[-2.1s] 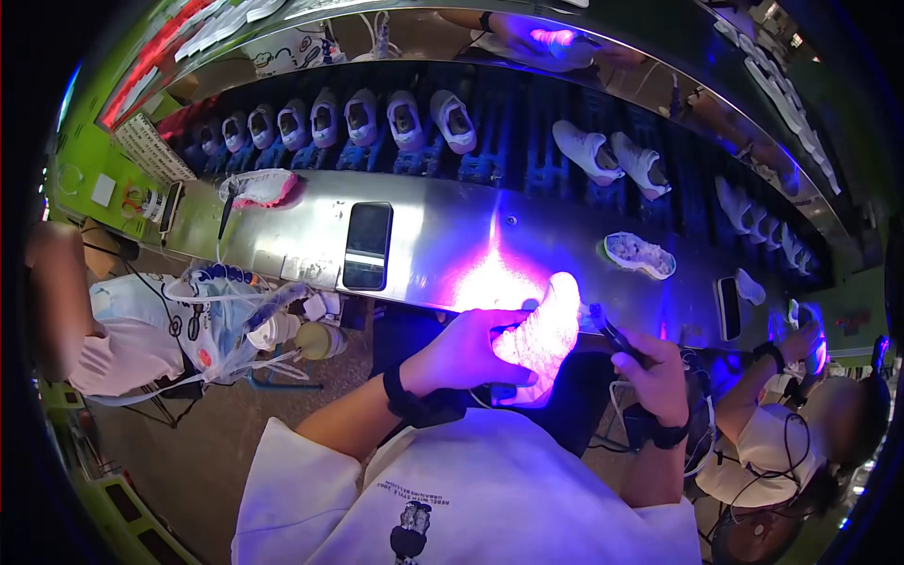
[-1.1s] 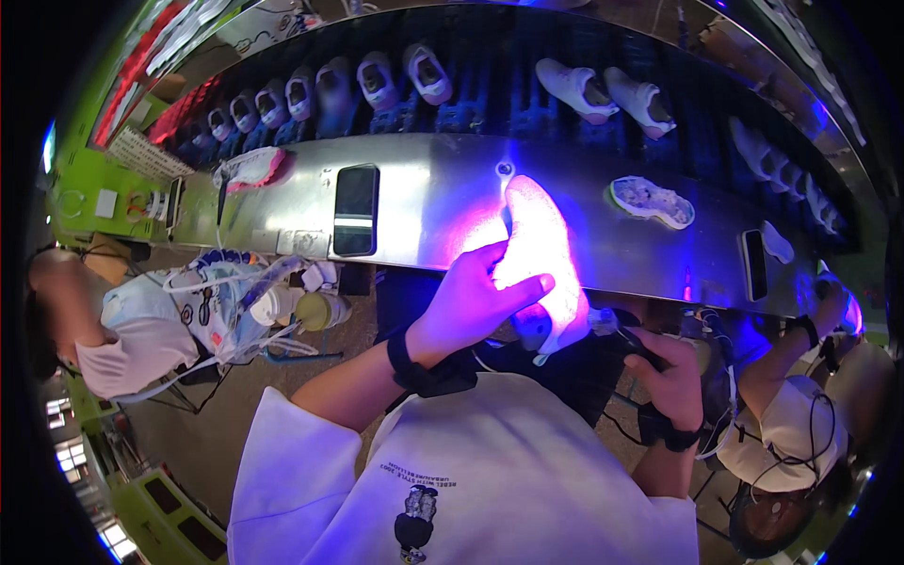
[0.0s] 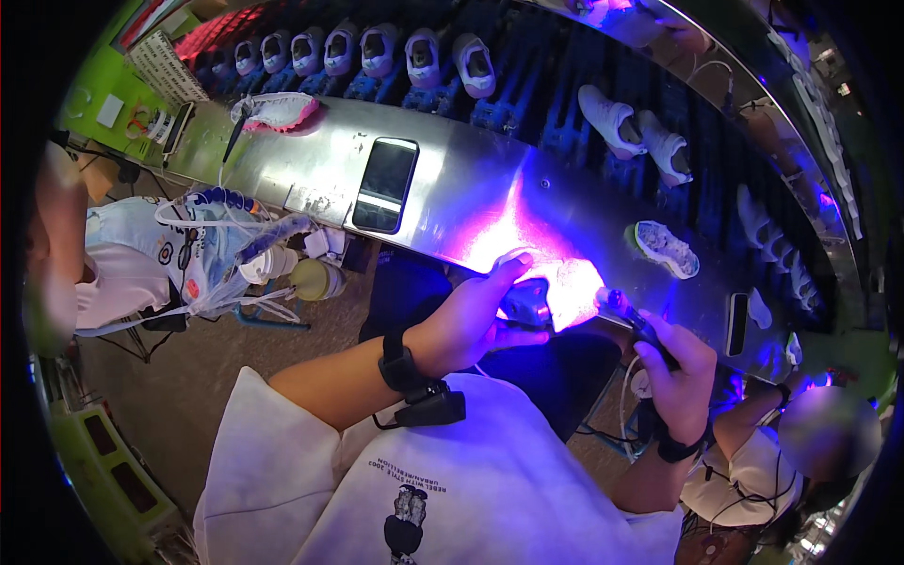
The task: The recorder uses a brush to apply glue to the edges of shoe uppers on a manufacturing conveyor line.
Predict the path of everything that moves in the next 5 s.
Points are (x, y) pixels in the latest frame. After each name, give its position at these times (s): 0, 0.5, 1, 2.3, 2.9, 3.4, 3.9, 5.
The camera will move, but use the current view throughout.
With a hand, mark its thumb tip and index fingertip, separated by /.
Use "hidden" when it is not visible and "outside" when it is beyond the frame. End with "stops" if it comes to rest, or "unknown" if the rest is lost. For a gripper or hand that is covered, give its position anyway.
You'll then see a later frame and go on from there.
black-handled glue brush: (638, 326) (639, 331) (625, 332) (679, 341) (678, 310) (678, 327) (676, 306) (699, 319)
white shoe upper on a last: (554, 294) (571, 304) (570, 281) (570, 140) (564, 112) (559, 93) stops
white shoe upper on a last: (612, 121) (612, 121) (612, 121) (612, 121) (612, 121) (600, 99) (572, 75) (697, 318)
left hand: (524, 259)/(536, 270) (546, 289)/(584, 324) (568, 289)/(572, 264) (581, 144)/(559, 116) (536, 71)/(528, 63) (614, 108)/(602, 106) (595, 100)/(586, 81) (625, 318)/(667, 290)
right hand: (640, 350)/(647, 313) (629, 349)/(640, 317) (623, 354)/(635, 319) (669, 364)/(677, 345) (672, 334)/(679, 318) (671, 346)/(678, 330) (669, 331)/(675, 313) (697, 345)/(706, 314)

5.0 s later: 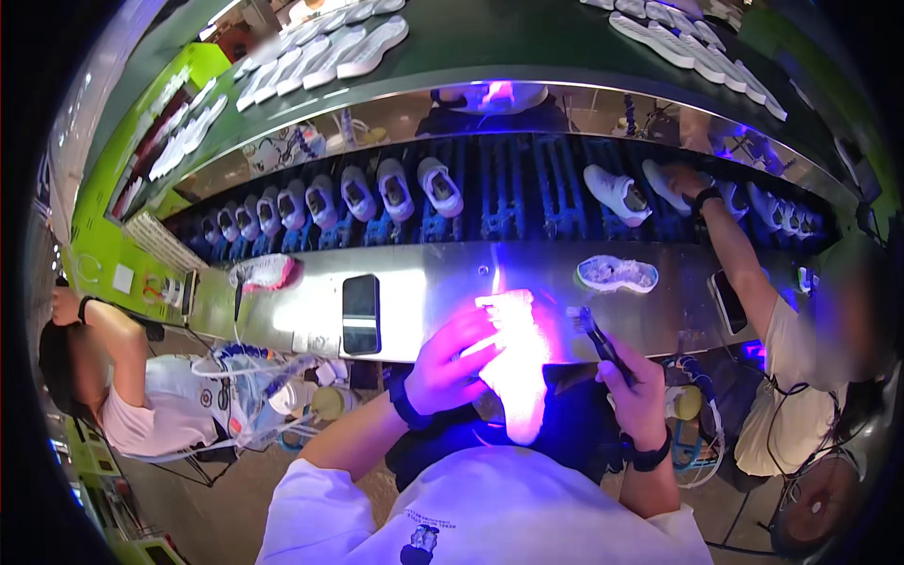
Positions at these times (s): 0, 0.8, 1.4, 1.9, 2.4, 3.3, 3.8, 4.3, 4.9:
black-handled glue brush: (600, 342) (602, 420) (616, 400) (615, 411) (610, 390) (627, 361) (596, 397) (620, 403) (631, 386)
white shoe upper on a last: (517, 362) (530, 385) (545, 375) (545, 369) (538, 366) (556, 374) (541, 375) (543, 360) (555, 357)
left hand: (497, 375)/(506, 341) (505, 397)/(530, 389) (519, 377)/(553, 362) (505, 381)/(533, 341) (490, 382)/(509, 340) (548, 411)/(542, 353) (528, 393)/(531, 377) (541, 371)/(535, 347) (537, 351)/(547, 367)
right hand: (607, 367)/(608, 333) (600, 437)/(594, 407) (618, 418)/(612, 391) (611, 433)/(605, 408) (619, 412)/(612, 380) (628, 383)/(623, 350) (599, 417)/(592, 388) (624, 422)/(616, 396) (639, 404)/(636, 373)

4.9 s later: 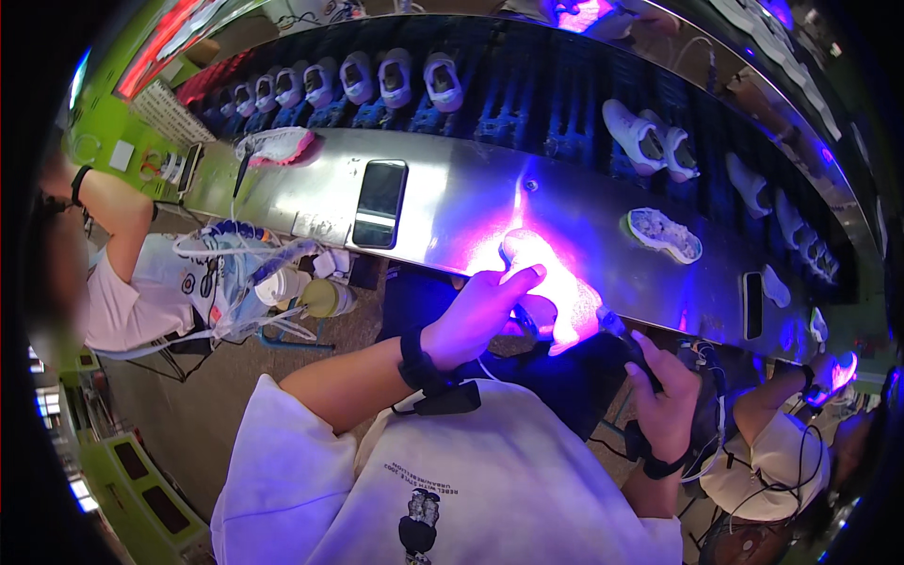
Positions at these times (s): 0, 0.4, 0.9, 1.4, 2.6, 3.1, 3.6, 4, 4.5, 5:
black-handled glue brush: (630, 346) (615, 319) (601, 303) (614, 308) (627, 283) (622, 320) (640, 304) (670, 304) (646, 316) (672, 311)
white shoe upper on a last: (551, 290) (517, 290) (510, 279) (534, 288) (541, 286) (560, 289) (592, 289) (631, 297) (551, 161) (483, 89)
left hand: (539, 275)/(544, 297) (499, 261)/(523, 282) (488, 257)/(513, 279) (502, 275)/(533, 304) (521, 332)/(536, 251) (545, 325)/(550, 253) (552, 256)/(573, 265) (587, 262)/(603, 264) (543, 155)/(534, 142) (502, 83)/(486, 78)
right hand: (632, 369)/(640, 333) (628, 348)/(628, 305) (618, 339)/(619, 295) (616, 334)/(622, 293) (626, 321)/(636, 271) (623, 347)/(634, 307) (643, 345)/(660, 308) (667, 339)/(688, 307) (645, 344)/(655, 314) (665, 340)/(674, 318)

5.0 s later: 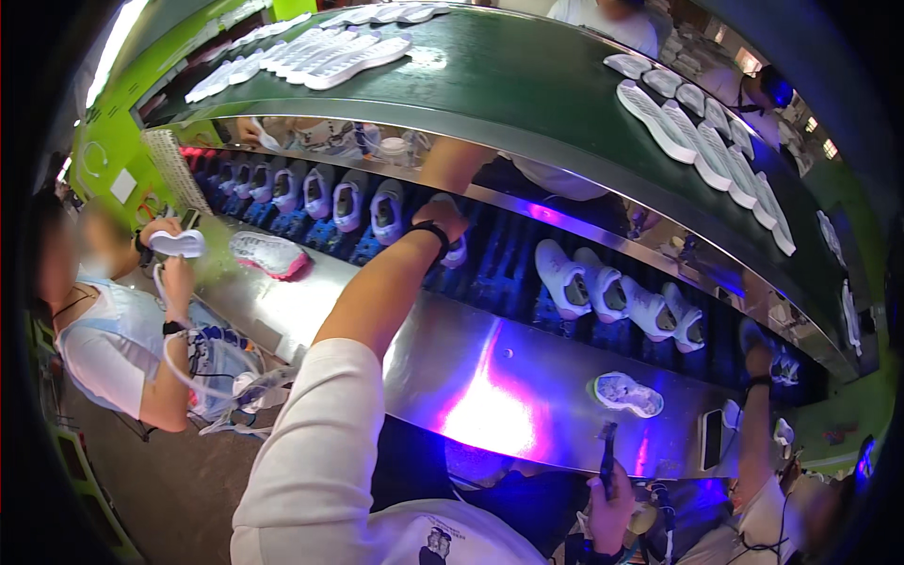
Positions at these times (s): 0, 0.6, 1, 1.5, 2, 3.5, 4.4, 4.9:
black-handled glue brush: (607, 456) (617, 461) (621, 454) (627, 459) (630, 452) (627, 476) (632, 508) (623, 510)
white shoe upper on a last: (562, 278) (558, 271) (564, 285) (543, 267) (523, 240) (516, 261) stops
white shoe upper on a last: (600, 284) (600, 284) (600, 284) (600, 284) (600, 284) (570, 507) (598, 486) (585, 479)
left hand: (470, 221)/(457, 213) (580, 314)/(578, 272) (561, 280)/(566, 251) (530, 260)/(545, 251) (556, 259)/(565, 247) (544, 506)/(579, 506) (573, 481)/(605, 481) (551, 476)/(596, 463)
right hand: (598, 482)/(609, 462) (605, 485)/(616, 465) (610, 480)/(620, 461) (616, 482)/(627, 464) (620, 475)/(627, 460) (624, 496)/(636, 469) (627, 524)/(631, 500) (618, 525)/(616, 502)

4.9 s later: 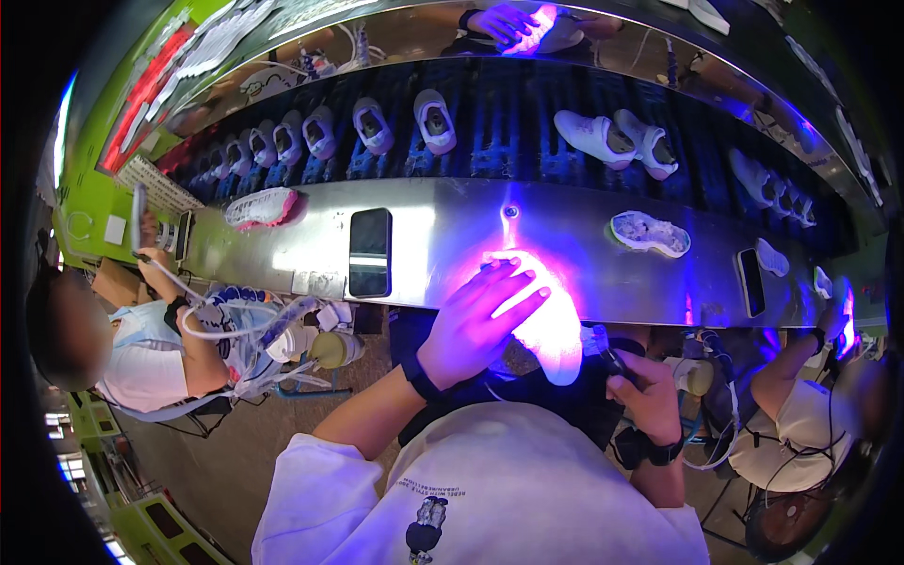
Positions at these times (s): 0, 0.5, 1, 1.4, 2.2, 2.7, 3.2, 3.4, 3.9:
black-handled glue brush: (616, 360) (613, 367) (635, 341) (645, 325) (606, 361) (635, 359) (646, 354) (643, 340) (629, 322)
white shoe upper on a last: (544, 318) (537, 315) (555, 321) (574, 328) (542, 335) (573, 313) (568, 310) (557, 320) (542, 316)
left hand: (509, 321)/(547, 293) (498, 325)/(527, 278) (521, 347)/(543, 298) (562, 371)/(566, 311) (546, 358)/(549, 336) (572, 328)/(564, 304) (562, 294)/(566, 307) (537, 291)/(553, 312) (512, 300)/(548, 320)
right hand: (612, 379)/(607, 352) (611, 386)/(617, 354) (631, 363)/(633, 333) (640, 345)/(641, 316) (605, 381)/(602, 353) (637, 379)/(633, 349) (645, 374)/(651, 343) (650, 361)/(650, 328) (633, 342)/(632, 307)

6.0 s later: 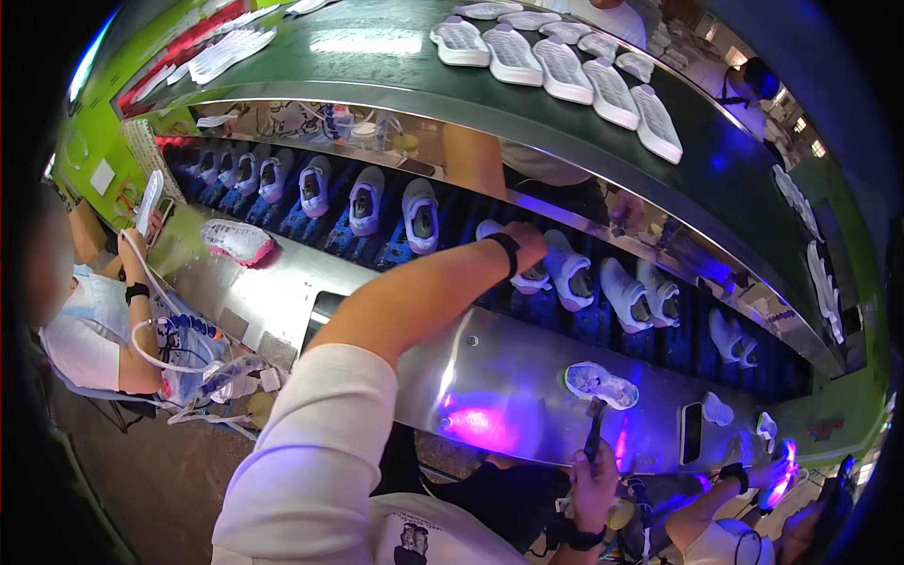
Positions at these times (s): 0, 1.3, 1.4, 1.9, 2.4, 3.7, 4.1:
black-handled glue brush: (595, 431) (606, 454) (601, 452) (576, 460) (568, 503) (570, 508) (582, 501)
white shoe upper on a last: (514, 258) (482, 228) stops
white shoe upper on a last: (568, 270) (573, 339) (550, 378) (510, 520) (528, 509) (516, 482) (515, 487)
left hand: (527, 257)/(528, 255) (565, 353)/(560, 331) (539, 404)/(540, 359) (478, 483)/(506, 489) (488, 483)/(520, 488) (471, 464)/(513, 438) (477, 467)/(510, 440)
right hand: (583, 457)/(590, 439) (595, 477)/(605, 457) (596, 473)/(608, 451) (575, 485)/(586, 454) (561, 520)/(567, 491) (563, 523)/(573, 499) (585, 520)/(589, 494)

